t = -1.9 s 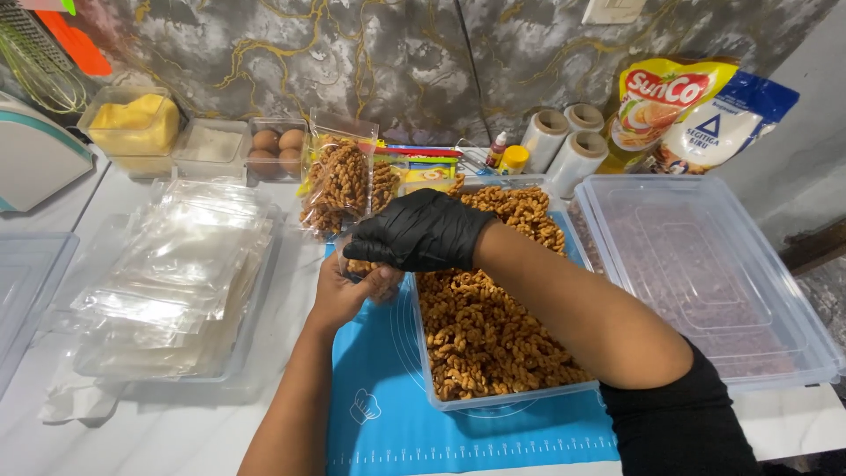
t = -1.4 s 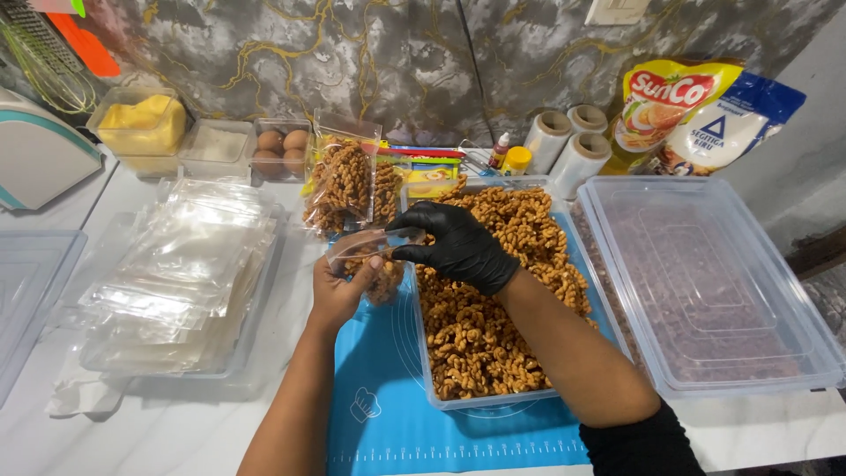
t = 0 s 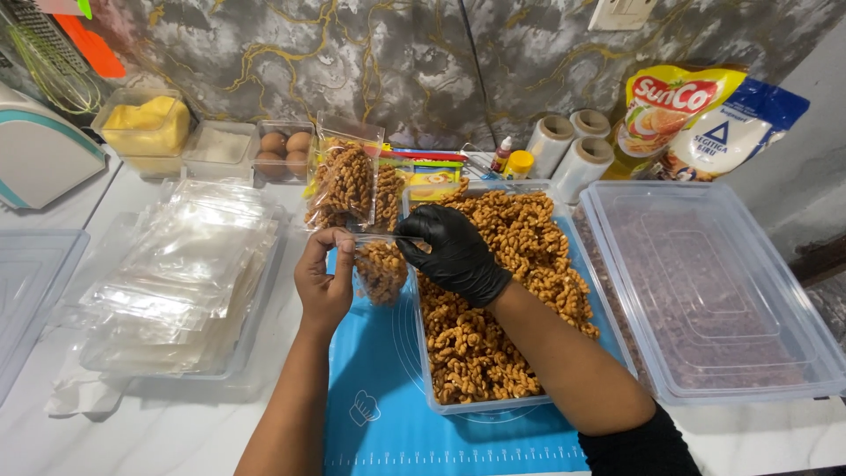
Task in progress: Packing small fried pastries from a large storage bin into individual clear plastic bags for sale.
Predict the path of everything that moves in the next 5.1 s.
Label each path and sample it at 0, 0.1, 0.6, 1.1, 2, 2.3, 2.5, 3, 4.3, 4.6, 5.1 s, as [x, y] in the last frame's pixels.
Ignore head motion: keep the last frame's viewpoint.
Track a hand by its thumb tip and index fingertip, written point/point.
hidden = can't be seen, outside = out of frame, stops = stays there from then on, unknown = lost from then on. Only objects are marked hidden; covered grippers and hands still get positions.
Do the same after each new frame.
clear zip bag full of pastries: [378, 266] [380, 267] [386, 270] [388, 275] [378, 265] [379, 268] [380, 268] [387, 255] [378, 158] [385, 169] [392, 177]
left hand: [346, 241]/[349, 243] [347, 241]/[351, 244] [365, 245]/[365, 245] [371, 248]/[374, 248] [338, 239]/[340, 240] [343, 238]/[343, 243] [344, 240]/[342, 245] [412, 294]/[371, 218] [387, 176]/[328, 119] [388, 173]/[361, 127] [397, 168]/[361, 133]
right hand: [394, 234]/[393, 233] [395, 233]/[394, 232] [389, 236]/[387, 237] [380, 244]/[380, 243] [413, 223]/[413, 222] [420, 239]/[407, 222] [407, 226]/[417, 224] [426, 204]/[419, 211] [569, 207]/[564, 192] [556, 210]/[549, 197] [551, 213]/[546, 199]

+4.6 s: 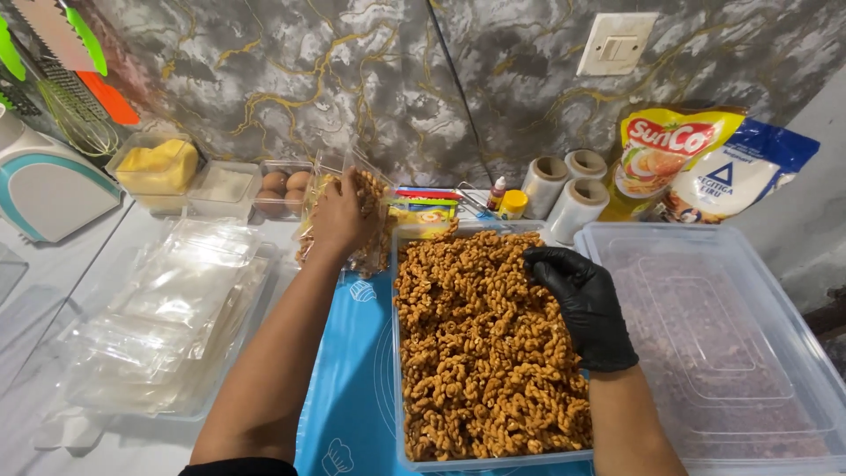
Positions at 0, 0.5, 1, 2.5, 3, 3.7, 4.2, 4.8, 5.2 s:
clear plastic zip pouch: hidden hidden hidden [459, 286] [449, 291] [419, 300] [461, 280] [467, 272] [472, 271]
left hand: [377, 215]/[352, 172] [384, 212]/[351, 177] [218, 250]/[140, 194] [449, 332]/[451, 245] [440, 330]/[469, 262] [450, 319]/[481, 275] [480, 325]/[433, 250] [387, 250]/[393, 236] [392, 254]/[397, 237]
right hand: [533, 262]/[528, 247] [529, 265]/[526, 249] [543, 268]/[533, 254] [515, 290]/[519, 243] [509, 289]/[501, 281] [501, 316]/[482, 314] [488, 320]/[470, 313] [506, 327]/[492, 316] [512, 330]/[498, 314]

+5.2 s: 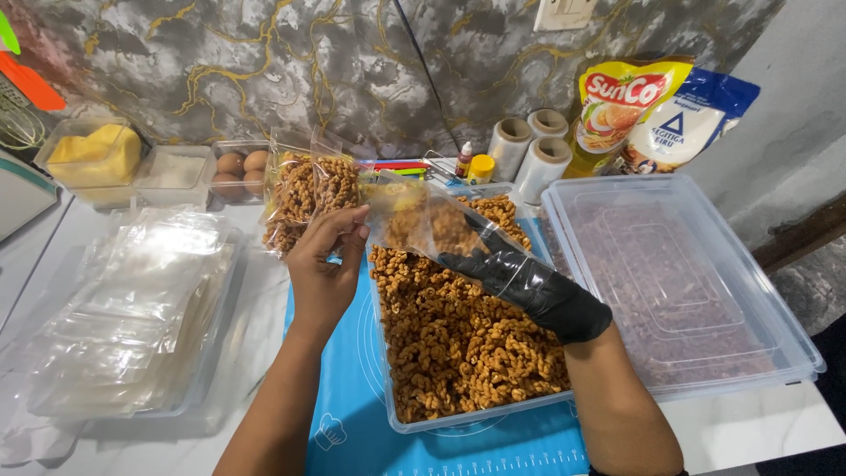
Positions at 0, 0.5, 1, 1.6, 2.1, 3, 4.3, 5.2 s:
clear plastic zip pouch: [443, 238] [440, 236] [438, 235] [436, 233] [434, 235] [429, 251] [432, 245] [423, 261]
left hand: [360, 226]/[364, 208] [366, 228]/[357, 224] [361, 224]/[356, 208] [366, 233]/[357, 202] [365, 228]/[359, 222] [342, 230]/[342, 242] [349, 240]/[366, 244] [350, 240]/[356, 241]
right hand: [487, 293]/[472, 279] [493, 292]/[478, 273] [496, 291]/[481, 266] [468, 267]/[446, 224] [472, 274]/[451, 223] [476, 271]/[451, 242] [498, 301]/[480, 275] [481, 310]/[452, 294]

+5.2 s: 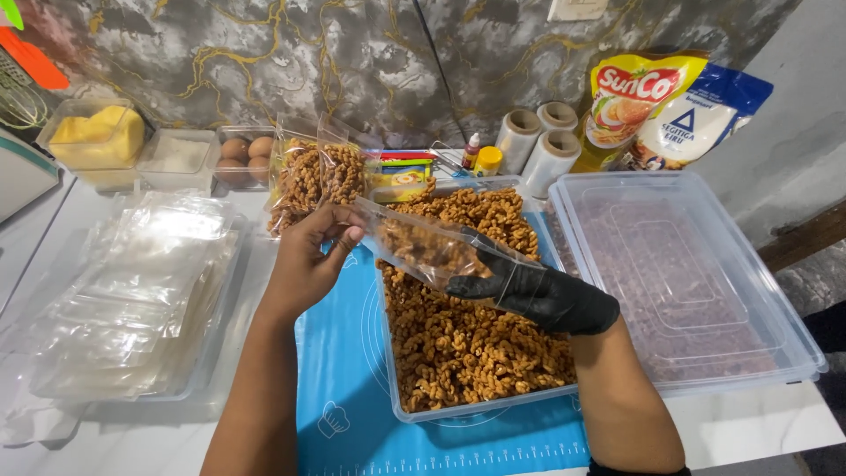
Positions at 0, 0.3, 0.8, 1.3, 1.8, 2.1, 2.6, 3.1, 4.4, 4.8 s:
clear plastic zip pouch: [432, 249] [430, 246] [401, 259] [375, 241] [369, 247] [387, 267] [412, 283] [362, 244] [375, 263] [385, 270]
small twisted fried pastry: hidden hidden hidden hidden [478, 340] [496, 311] [448, 286] hidden hidden hidden
small twisted fried pastry: hidden hidden hidden hidden hidden hidden hidden hidden [455, 232] [430, 242]
left hand: [358, 225]/[364, 227] [359, 224]/[353, 218] [441, 272]/[466, 241] [364, 272]/[362, 204] [356, 290]/[355, 212] [381, 302]/[389, 221] [408, 321]/[427, 239] [372, 274]/[350, 188] [381, 299]/[373, 215] [402, 309]/[392, 223]
right hand: [490, 298]/[461, 282] [485, 290]/[458, 273] [469, 297]/[451, 266] [505, 338]/[482, 299] [490, 364]/[465, 325] [505, 322]/[482, 306] [459, 289]/[447, 263] [468, 278]/[447, 259] [461, 229]/[451, 210] [437, 236]/[433, 217]

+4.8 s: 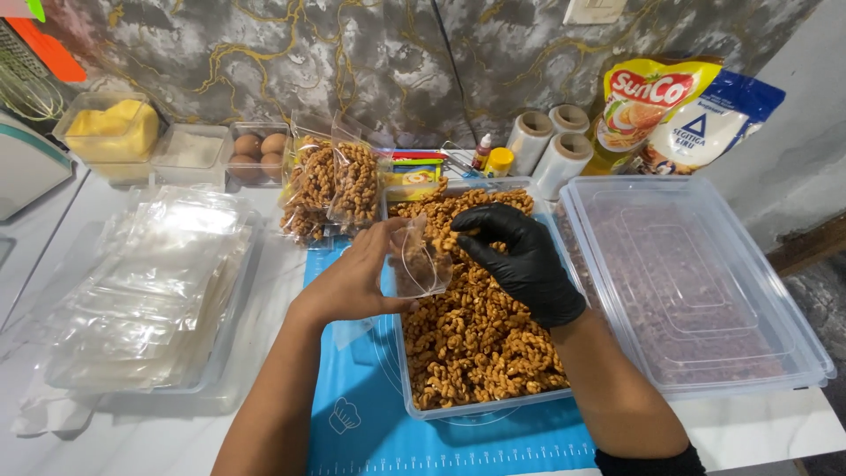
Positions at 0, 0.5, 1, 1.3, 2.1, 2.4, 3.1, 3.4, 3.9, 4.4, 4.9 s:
clear plastic zip pouch: [403, 268] [386, 278] [363, 251] [360, 249] [383, 260] [396, 260] [368, 237] [335, 212] [331, 220] [334, 227] [314, 228]
small twisted fried pastry: [451, 242] [404, 246] hidden hidden hidden hidden hidden hidden hidden hidden hidden
clump of twisted fried pastries: hidden hidden hidden [445, 229] [444, 223] [426, 221] [361, 244] [366, 246] [374, 248] [395, 264] [353, 251]
left hand: [420, 308]/[411, 222] [403, 301]/[402, 226] [370, 263]/[356, 199] [388, 273]/[364, 195] [398, 296]/[384, 217] [412, 295]/[393, 214] [398, 266]/[333, 183] [370, 235]/[300, 165] [338, 219]/[285, 158] [358, 248]/[310, 165] [263, 203]/[276, 163]
right hand: [458, 236]/[454, 217] [411, 239]/[393, 223] [467, 194]/[459, 174] [451, 242]/[441, 218] [456, 239]/[450, 204] [431, 233]/[432, 193] [462, 202]/[461, 180] [455, 207]/[449, 187] [392, 319]/[396, 200] [376, 293]/[384, 213] [393, 268]/[388, 232]

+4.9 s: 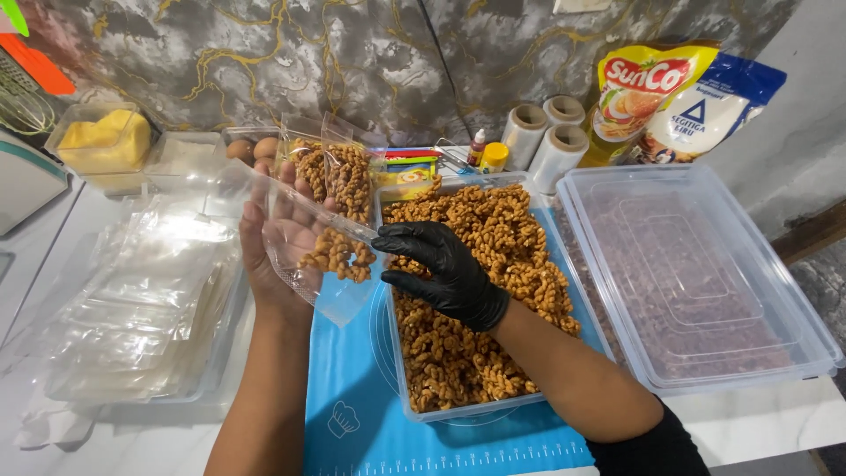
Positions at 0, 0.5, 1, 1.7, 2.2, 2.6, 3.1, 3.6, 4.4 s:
clear plastic zip pouch: [300, 234] [307, 234] [315, 231] [315, 231] [323, 227] [325, 216] [322, 215] stops
clump of twisted fried pastries: [341, 255] [348, 259] [355, 254] [355, 252] [360, 244] [353, 237] [352, 226] [358, 222] [347, 234]
left hand: [246, 211]/[260, 169] [264, 207]/[282, 173] [286, 203]/[301, 179] [286, 199]/[304, 187] [288, 197]/[316, 187] [292, 198]/[300, 186] [287, 203]/[275, 188] [277, 209]/[259, 207] [280, 210]/[269, 214]
right hand: [381, 272]/[374, 236] [388, 272]/[381, 247] [393, 274]/[384, 253] [393, 276]/[386, 263] [398, 266]/[397, 250] [419, 231]/[424, 232] [398, 247]/[412, 210] [416, 227]/[415, 214] [404, 244]/[406, 232]

